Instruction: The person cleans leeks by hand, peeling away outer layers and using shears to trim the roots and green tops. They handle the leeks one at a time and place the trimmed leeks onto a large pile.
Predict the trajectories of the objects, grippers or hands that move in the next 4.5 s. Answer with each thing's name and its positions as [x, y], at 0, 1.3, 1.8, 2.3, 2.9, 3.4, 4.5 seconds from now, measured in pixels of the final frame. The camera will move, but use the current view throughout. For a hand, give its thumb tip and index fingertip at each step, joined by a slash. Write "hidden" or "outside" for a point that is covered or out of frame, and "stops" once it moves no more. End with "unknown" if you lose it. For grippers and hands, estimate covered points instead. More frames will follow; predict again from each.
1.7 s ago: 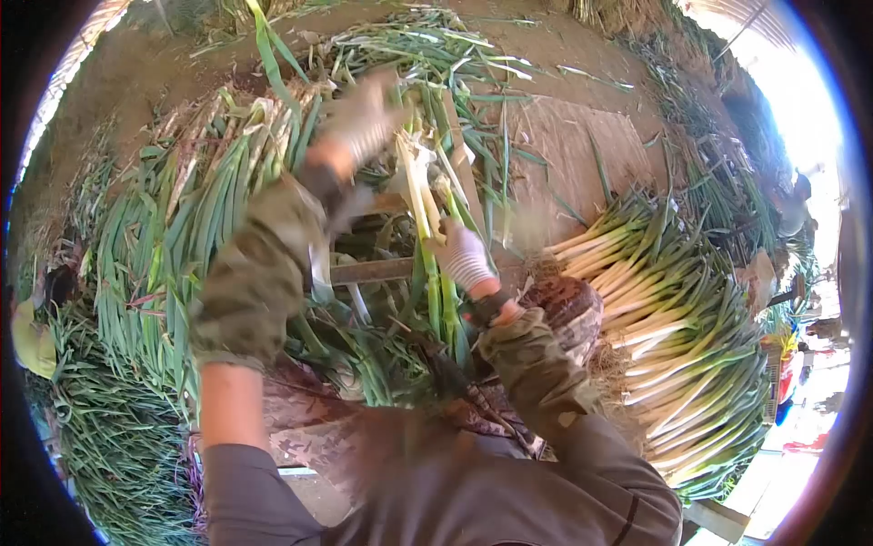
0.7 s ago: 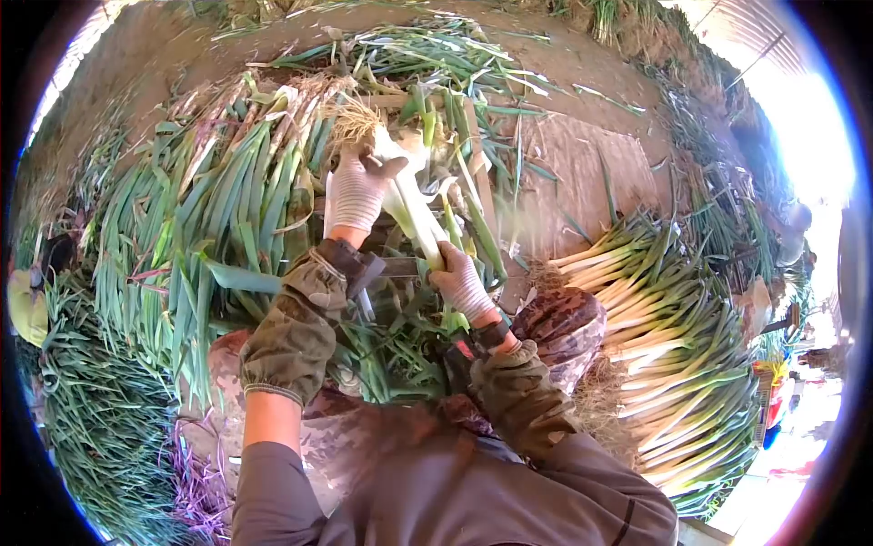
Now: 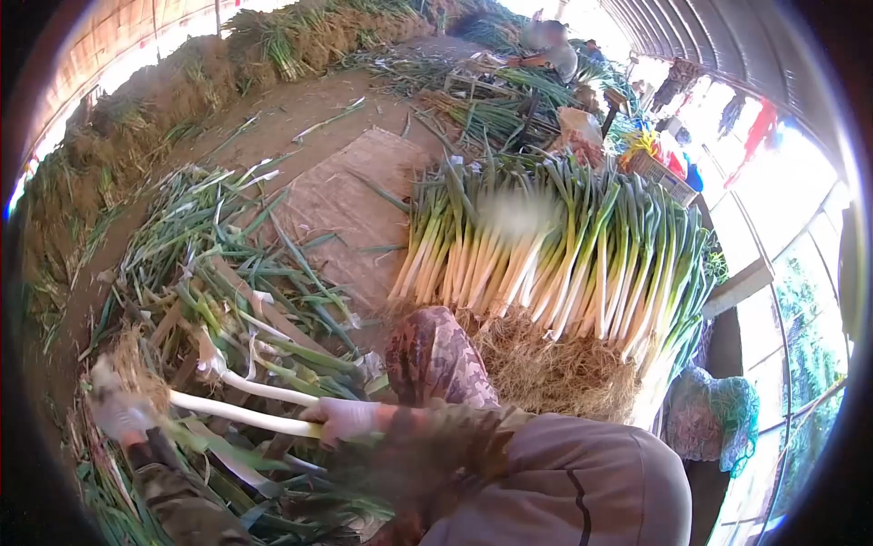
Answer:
pair of leeks: [286, 416] [275, 392] [283, 389] [292, 386] [305, 403] [303, 415] [284, 380]
left hand: [118, 386]/[111, 376] [251, 411]/[237, 408] [234, 383]/[230, 380] [190, 367]/[191, 362] [166, 368]/[168, 371] [172, 389]/[165, 385] [232, 426]/[205, 401]
right hand: [329, 442]/[303, 434] [303, 414]/[296, 395] [302, 416]/[302, 401] [303, 405]/[303, 391] [310, 416]/[312, 403] [311, 426]/[313, 410] [289, 399]/[286, 392]

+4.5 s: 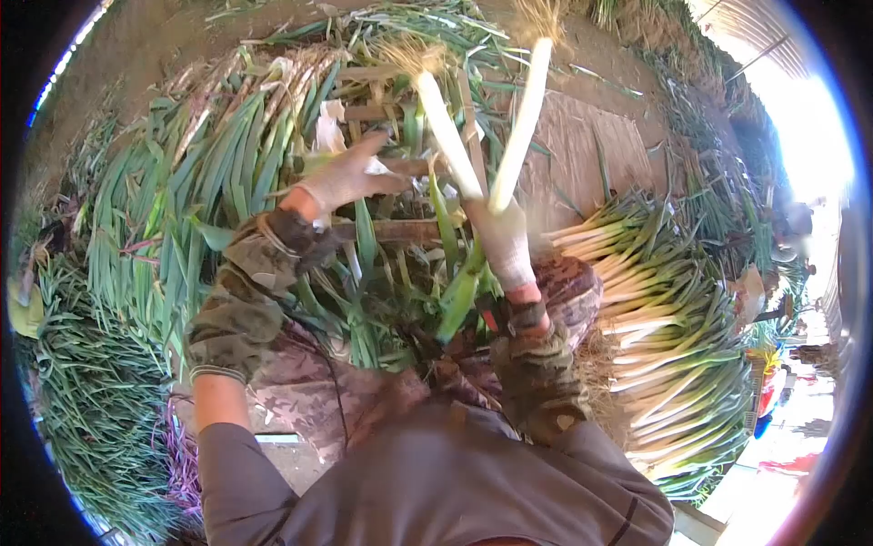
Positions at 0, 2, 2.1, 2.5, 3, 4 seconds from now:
pair of leeks: [488, 191] [738, 372] [700, 394] [695, 396] [701, 387] hidden
left hand: [396, 174]/[388, 138] [435, 130]/[446, 70] [386, 162]/[396, 104] [298, 210]/[298, 147] [386, 322]/[393, 270] [327, 293]/[306, 251]
right hand: [472, 206]/[471, 201] [710, 397]/[718, 403] [643, 414]/[656, 414] [657, 407]/[666, 426] [661, 393]/[684, 412] [451, 326]/[470, 313]

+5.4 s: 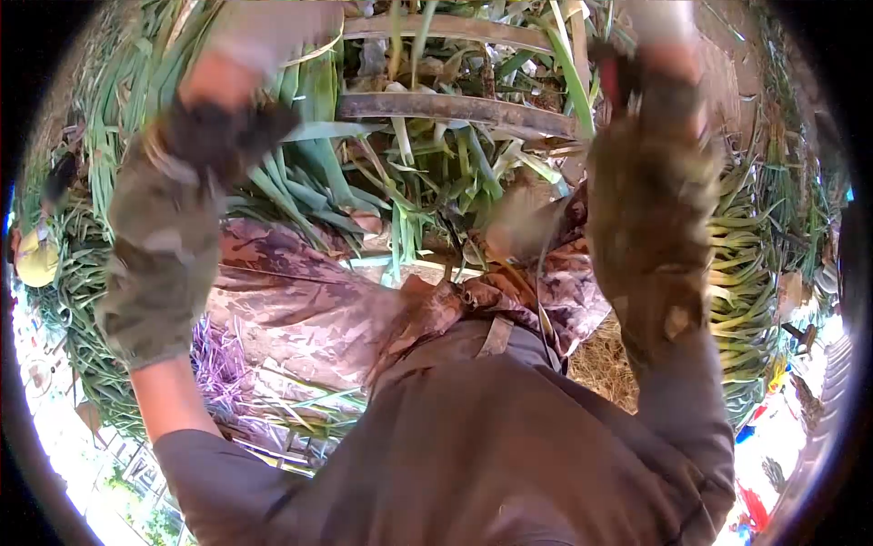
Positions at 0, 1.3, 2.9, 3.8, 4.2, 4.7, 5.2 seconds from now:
metal shears: hidden [707, 211] [715, 227] [610, 212] [531, 207] [529, 200] [391, 166]

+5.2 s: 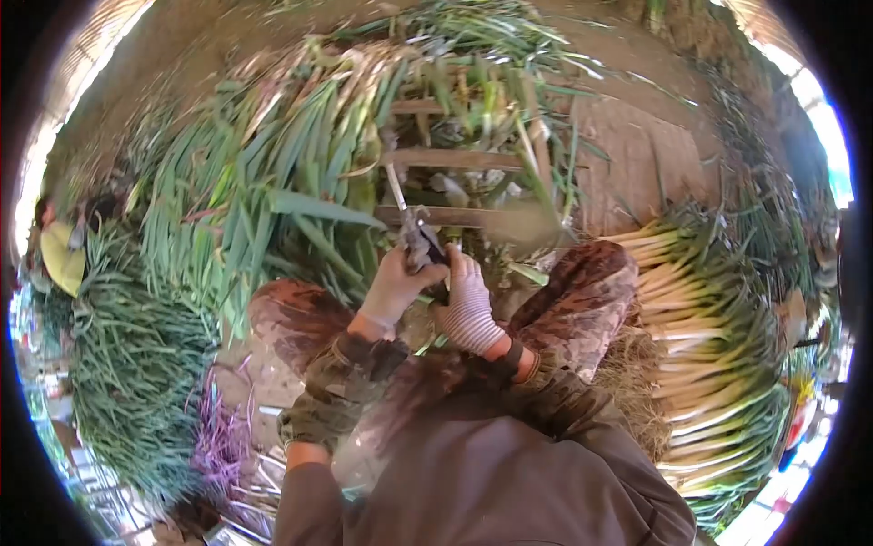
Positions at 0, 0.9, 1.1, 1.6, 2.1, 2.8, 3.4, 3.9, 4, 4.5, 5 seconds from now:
metal shears: [416, 239] [416, 238] [444, 236] [470, 267] [461, 263] [481, 302] [466, 300] [457, 267] [454, 256] [441, 196] [443, 203]
leek: hidden hidden [330, 125] [388, 174] [391, 171] [427, 220] [420, 226] [415, 217] [412, 214] [411, 209] [411, 205]
left hand: [442, 270]/[434, 246] [291, 162]/[286, 156] [327, 173]/[328, 169] [416, 312]/[415, 302] [418, 222]/[390, 198] [449, 298]/[428, 274] [449, 297]/[423, 271] [449, 299]/[423, 267] [449, 298]/[425, 269] stops
right hand: [436, 303]/[452, 244] [425, 285]/[437, 252] [442, 282]/[456, 248] [464, 309]/[484, 270] [462, 306]/[476, 268] [480, 343]/[498, 296] [477, 335]/[485, 291] [466, 300]/[475, 259] [461, 287]/[471, 248] [443, 218]/[455, 197] [448, 232]/[454, 207]

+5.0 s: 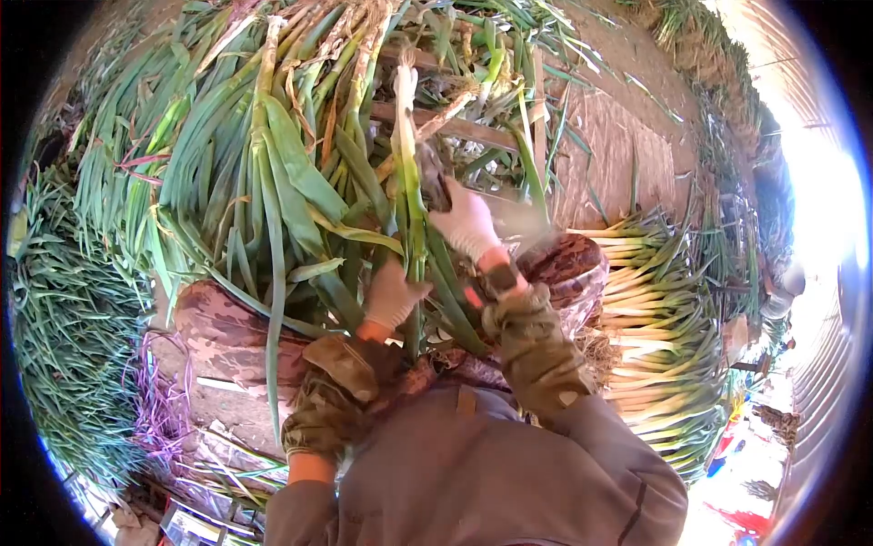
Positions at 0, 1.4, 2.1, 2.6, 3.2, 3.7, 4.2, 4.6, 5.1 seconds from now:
metal shears: [432, 177] [513, 244] [457, 236] [448, 230] [452, 226] [452, 172] [458, 123] [466, 135] [476, 99]
leek: [409, 184] [491, 190] stops
leek: [386, 167] [422, 112] [411, 184] [416, 173] [419, 176] [422, 173] [434, 168] [438, 168] [441, 168]
left hand: [426, 286]/[403, 246] [427, 101]/[408, 91] [410, 228]/[395, 219] [419, 198]/[404, 200] [420, 207]/[418, 200] [422, 213]/[425, 202] [426, 222]/[424, 210] [428, 230]/[417, 212] [424, 231]/[419, 195]
right hand: [434, 214]/[443, 184] [502, 285]/[506, 253] [454, 279]/[474, 233] [448, 276]/[465, 231] [456, 271]/[469, 233] [452, 203]/[466, 176] [456, 155]/[471, 137] [461, 164]/[479, 147] [474, 130]/[486, 123]

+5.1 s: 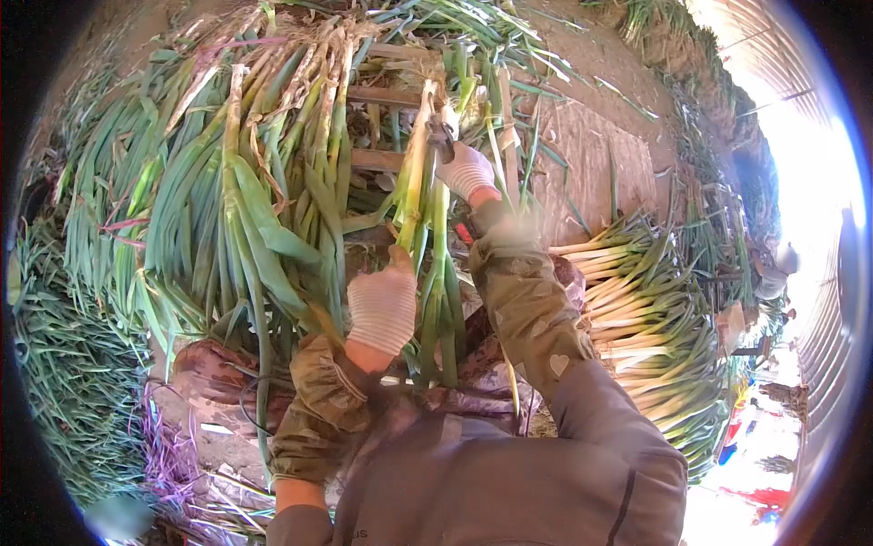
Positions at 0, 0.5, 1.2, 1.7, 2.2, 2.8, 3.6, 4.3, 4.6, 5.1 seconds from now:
metal shears: [441, 136] [455, 256] [446, 192] [398, 257] [436, 308] [420, 324] [409, 308] [390, 225] [390, 197] [398, 240]
leek: [409, 218] [417, 243] [440, 255] [419, 255] stops
leek: hidden hidden hidden [304, 176] [394, 265] [370, 250] [368, 250] [366, 232] stops
left hand: [397, 283]/[390, 248] [410, 300]/[405, 267] [445, 336]/[446, 306] [323, 205]/[311, 194] [389, 301]/[377, 288] [380, 274]/[375, 269] [380, 284]/[376, 268] [374, 278]/[372, 266] stops
right hand: [442, 169]/[454, 159] [452, 291]/[465, 253] [446, 227]/[457, 202] [405, 303]/[409, 258] [444, 356]/[452, 310] [430, 365]/[438, 320] [417, 346]/[426, 305] [391, 260]/[406, 234] [389, 227]/[404, 206] [409, 279]/[418, 246]

